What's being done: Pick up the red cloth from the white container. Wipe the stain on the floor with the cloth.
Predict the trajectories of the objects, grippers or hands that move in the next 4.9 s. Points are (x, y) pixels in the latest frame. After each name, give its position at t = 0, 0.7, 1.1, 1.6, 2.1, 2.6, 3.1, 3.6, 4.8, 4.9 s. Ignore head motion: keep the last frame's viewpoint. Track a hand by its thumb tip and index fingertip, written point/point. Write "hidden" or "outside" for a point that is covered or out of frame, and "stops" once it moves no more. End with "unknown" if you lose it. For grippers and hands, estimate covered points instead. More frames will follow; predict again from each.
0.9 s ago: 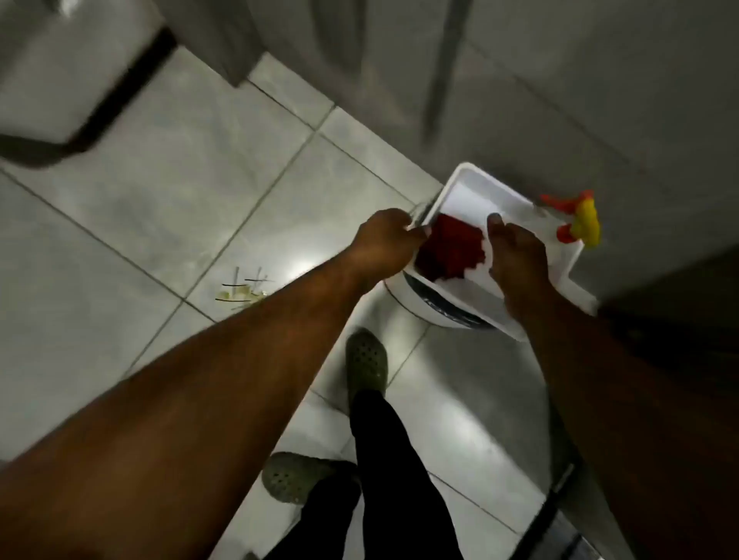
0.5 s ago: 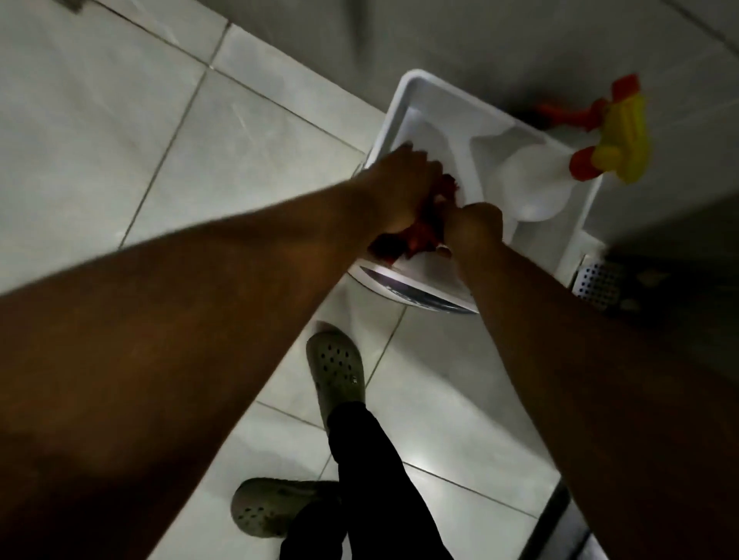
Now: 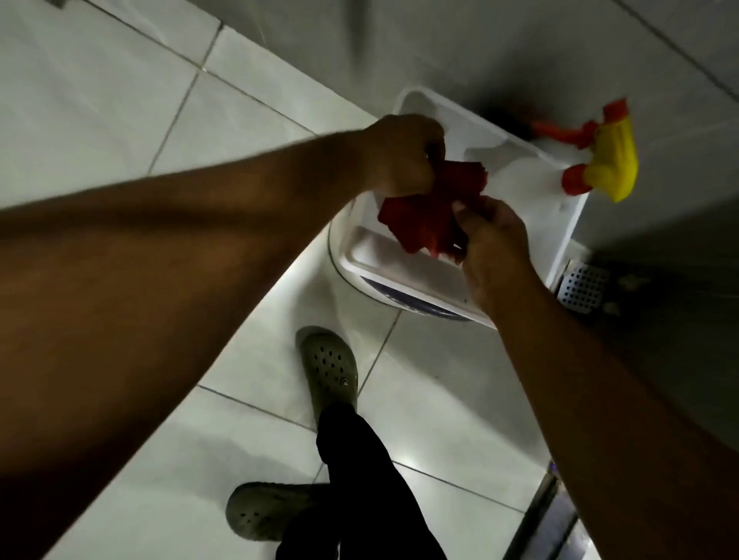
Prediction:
red cloth: (432, 210) (118, 381) (112, 355) (132, 319) (123, 283) (111, 266) (73, 348) (94, 314) (210, 285) (208, 286)
left hand: (428, 171)/(440, 153) (109, 411)/(116, 380) (79, 404)/(65, 393) (96, 374)/(52, 368) (87, 381)/(35, 382) (85, 393)/(32, 393) (79, 406)/(22, 412) (84, 395)/(27, 400) (79, 415)/(21, 425) (82, 414)/(24, 425)
right hand: (453, 207)/(454, 200) (142, 356)/(152, 318) (123, 336)/(121, 318) (144, 350)/(141, 317) (108, 297)/(128, 265) (123, 287)/(127, 248) (115, 369)/(86, 344) (94, 342)/(99, 303) (208, 308)/(226, 269) (185, 293)/(224, 264)

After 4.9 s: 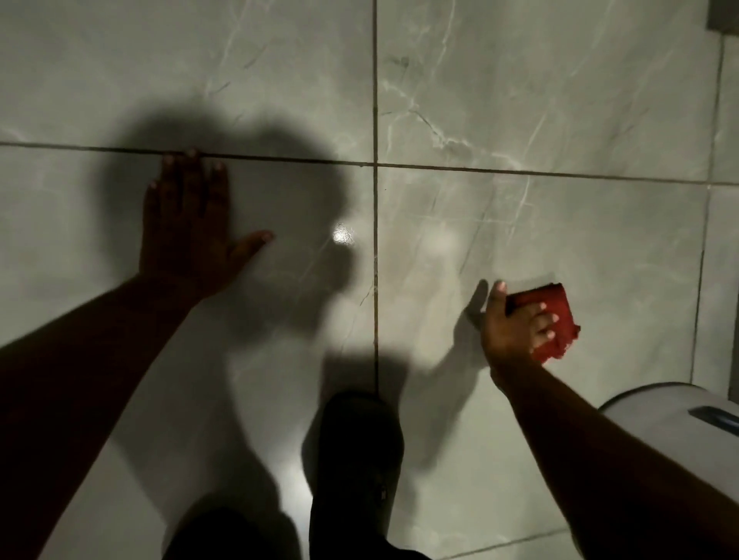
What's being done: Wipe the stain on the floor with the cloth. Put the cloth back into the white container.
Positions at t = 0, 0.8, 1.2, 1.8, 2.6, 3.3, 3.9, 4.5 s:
red cloth: (544, 321) (557, 340) (448, 164) (560, 220) (486, 306) (423, 275) hidden outside
left hand: (266, 232)/(215, 162) (277, 235)/(239, 161) (287, 219)/(243, 141) (279, 211)/(234, 132) (271, 253)/(231, 190) (399, 276)/(388, 269) unknown
right hand: (497, 285)/(541, 309) (506, 319)/(555, 333) (377, 189)/(431, 155) (497, 199)/(554, 210) (407, 279)/(472, 295) (435, 282)/(438, 292) unknown

